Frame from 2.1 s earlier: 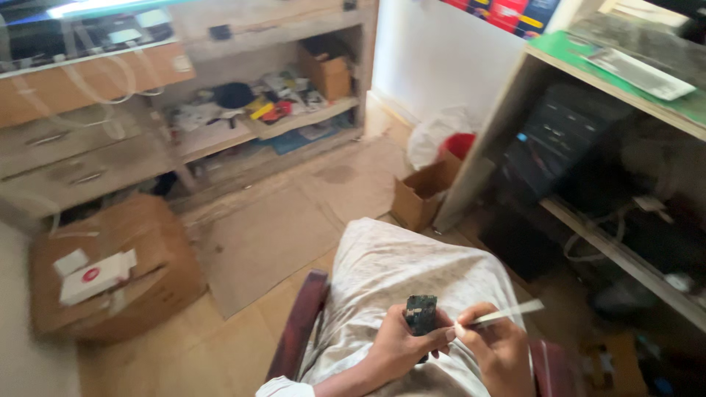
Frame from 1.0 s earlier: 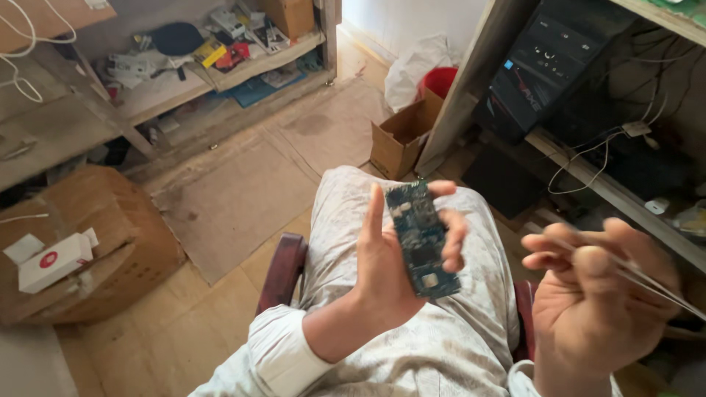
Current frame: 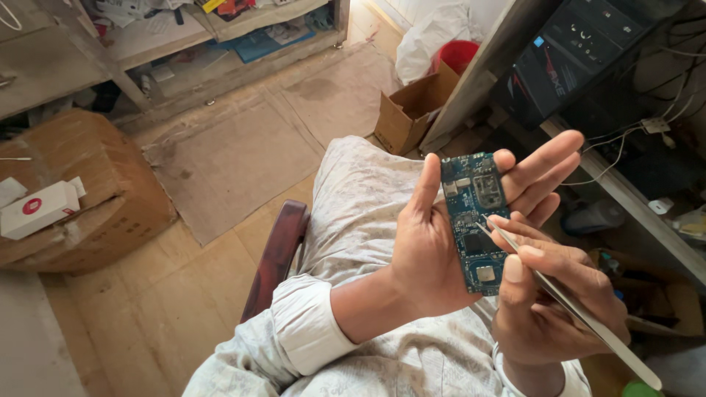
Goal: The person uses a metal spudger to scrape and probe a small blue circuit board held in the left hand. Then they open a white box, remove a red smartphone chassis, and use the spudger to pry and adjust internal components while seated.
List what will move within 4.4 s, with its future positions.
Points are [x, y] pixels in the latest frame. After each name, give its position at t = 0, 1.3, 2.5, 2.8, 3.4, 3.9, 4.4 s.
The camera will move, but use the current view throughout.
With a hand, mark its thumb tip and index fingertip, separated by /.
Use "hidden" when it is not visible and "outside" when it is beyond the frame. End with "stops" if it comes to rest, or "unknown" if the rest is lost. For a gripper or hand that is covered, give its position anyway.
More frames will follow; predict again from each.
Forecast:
small blue circuit board: [479, 224] [482, 223] [490, 238] [486, 240] [477, 237] stops
metal tweezers (spudger): [568, 303] [561, 300] [580, 319] [588, 299] [565, 300] [564, 290] [560, 294]
left hand: [430, 148]/[514, 158] [435, 152]/[524, 161] [447, 158]/[516, 194] [449, 152]/[507, 202] [438, 145]/[502, 196] stops
right hand: [522, 255]/[536, 246] [516, 245]/[527, 240] [532, 266]/[544, 254] [528, 250]/[540, 244] [510, 248]/[521, 245] [505, 244]/[517, 240] [506, 244]/[519, 242]

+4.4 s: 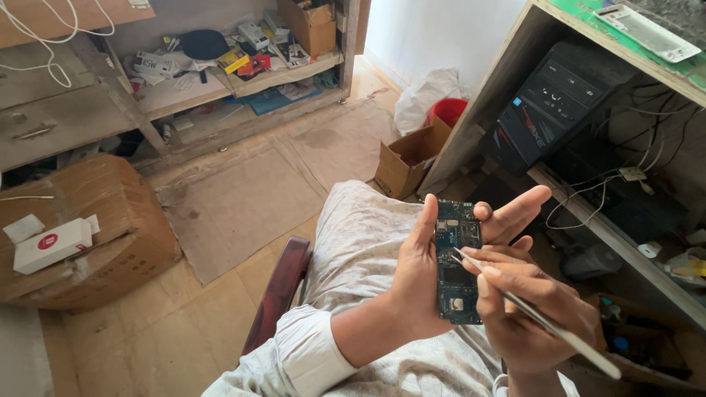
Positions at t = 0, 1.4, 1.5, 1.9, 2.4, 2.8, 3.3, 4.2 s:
small blue circuit board: [459, 261] [467, 287] [453, 293] [424, 345] [432, 344] [422, 348] [426, 351] [424, 362]
metal tweezers (spudger): [534, 312] [626, 268] [600, 256] [521, 300] [523, 350] [522, 362] [506, 362] [500, 372]
left hand: [429, 187]/[480, 222] [467, 218]/[516, 260] [460, 237]/[495, 261] [422, 349]/[443, 331] [426, 362]/[452, 343] [413, 360]/[442, 328] [419, 360]/[439, 339] [401, 363]/[432, 346]
right hand: [486, 269]/[496, 266] [569, 266]/[606, 233] [546, 258]/[565, 234] [487, 309]/[498, 289] [490, 338]/[502, 329] [490, 352]/[499, 337] [472, 352]/[480, 343] [464, 360]/[469, 350]

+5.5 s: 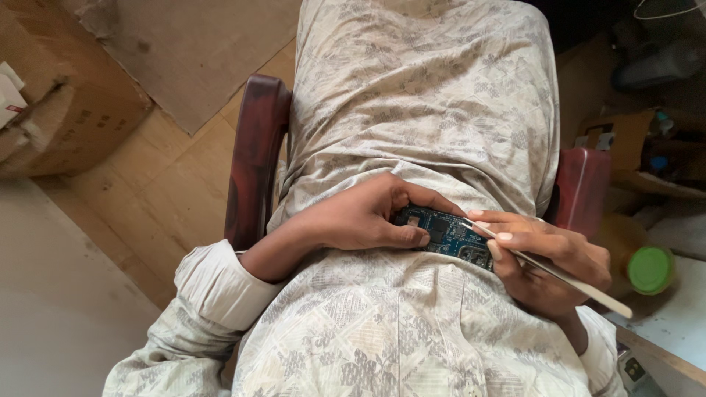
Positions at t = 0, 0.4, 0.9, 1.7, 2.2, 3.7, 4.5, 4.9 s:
right hand: [496, 241]/[505, 230] [496, 245]/[508, 230] [491, 238]/[503, 233] [484, 239]/[500, 235] [487, 236]/[500, 232] [483, 235]/[497, 231] stops

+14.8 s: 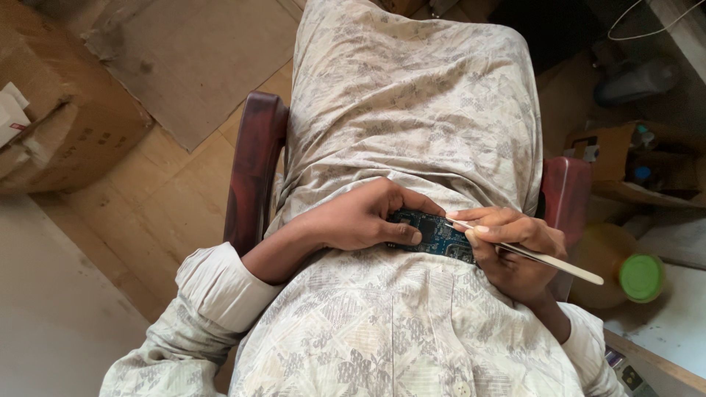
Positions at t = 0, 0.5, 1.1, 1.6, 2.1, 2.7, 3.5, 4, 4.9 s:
metal tweezers (spudger): [523, 251] [524, 254] [524, 258] [522, 256] [524, 259] [525, 253] [511, 235] [510, 233] [515, 243]
right hand: [472, 234]/[482, 231] [474, 235]/[485, 230] [472, 237]/[486, 233] [470, 237]/[481, 232] [470, 239]/[484, 234] [472, 240]/[483, 233] [472, 224]/[482, 215] [469, 227]/[477, 214] [467, 228]/[476, 222]

